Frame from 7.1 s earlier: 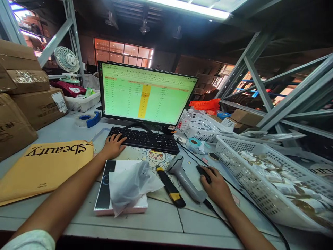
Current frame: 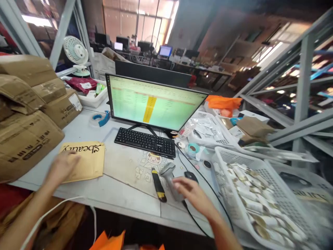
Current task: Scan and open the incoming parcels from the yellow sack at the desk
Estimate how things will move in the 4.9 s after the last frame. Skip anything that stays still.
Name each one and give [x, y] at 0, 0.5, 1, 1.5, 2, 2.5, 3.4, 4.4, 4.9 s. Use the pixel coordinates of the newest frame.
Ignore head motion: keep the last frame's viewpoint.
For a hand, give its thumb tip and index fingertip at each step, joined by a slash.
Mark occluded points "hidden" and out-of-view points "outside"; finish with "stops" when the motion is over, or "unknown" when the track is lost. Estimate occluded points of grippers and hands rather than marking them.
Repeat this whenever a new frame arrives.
yellow padded Sbeauty envelope: [83, 160] [84, 160] [87, 163] [95, 168] [109, 189] [120, 192] [119, 193] [119, 192] [110, 177]
grey barcode scanner: [171, 179] [171, 179] [171, 179] [171, 179] [168, 176] [172, 179] [174, 180] [174, 192] [174, 199]
black and yellow utility knife: [159, 185] [159, 185] [159, 185] [159, 185] [159, 185] [159, 185] [159, 185] [159, 185] [154, 180]
black computer mouse: [191, 178] [190, 180] [190, 179] [190, 179] [191, 188] stops
left hand: [81, 156]/[77, 154] [73, 162]/[62, 159] [64, 163]/[62, 163] [71, 168]/[70, 167] [94, 186]/[95, 178] [94, 202]/[103, 199] [104, 208]/[112, 195] [106, 200]/[114, 189] [85, 176]/[89, 170]
right hand: [176, 183]/[172, 182] [187, 178]/[191, 168] [187, 177]/[189, 171] [188, 177]/[192, 169] [167, 181]/[174, 173] [173, 178]/[174, 179] [172, 178]/[177, 175] [156, 151]/[159, 148] [155, 182]/[155, 171]

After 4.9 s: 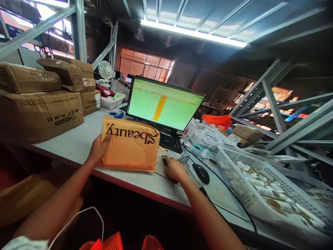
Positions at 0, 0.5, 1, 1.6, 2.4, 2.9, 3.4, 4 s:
yellow padded Sbeauty envelope: [130, 144] [125, 135] [129, 138] [121, 134] [121, 135] [126, 144] [123, 148] [118, 139]
black and yellow utility knife: [166, 164] [171, 153] [165, 140] [149, 136] [162, 155] [168, 169] stops
left hand: [112, 136]/[111, 138] [125, 115]/[121, 115] [127, 124]/[121, 124] [110, 119]/[110, 117] [117, 123]/[118, 120] [137, 138]/[128, 142] [134, 147]/[126, 150] [101, 115]/[94, 124]
right hand: [167, 166]/[166, 157] [172, 157]/[171, 151] [161, 142]/[158, 134] [146, 139]/[144, 128] [162, 157]/[162, 153] [134, 134]/[135, 142] [130, 141]/[133, 148] [139, 144]/[141, 156]

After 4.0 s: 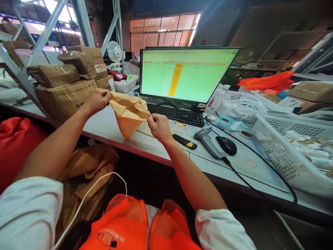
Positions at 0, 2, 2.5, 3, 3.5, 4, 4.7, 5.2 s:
flat glossy tan package: hidden [113, 106] [132, 120] [144, 129] stops
grey barcode scanner: [209, 142] [209, 142] [209, 142] [209, 142] [209, 142] [203, 137] [186, 120] [201, 141]
left hand: [112, 94]/[107, 103] [108, 118]/[104, 116] unknown

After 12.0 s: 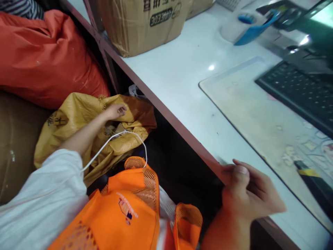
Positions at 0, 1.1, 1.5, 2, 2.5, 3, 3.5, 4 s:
black and yellow utility knife: [315, 186] [315, 186] [315, 186] [315, 186] [315, 186] [315, 186] [315, 186] [309, 178]
small taped cardboard box with label: hidden [207, 57] [305, 126] [308, 126] [310, 129] [294, 125] [301, 128] [317, 123]
left hand: [125, 116]/[124, 113] [158, 89]/[135, 34] [255, 140]/[251, 96] [254, 140]/[248, 95] [255, 141]/[250, 95] [251, 138]/[245, 96] [254, 138]/[246, 98] [263, 132]/[255, 88]
right hand: [237, 165]/[234, 159] outside outside outside outside outside outside [324, 202]/[325, 179]

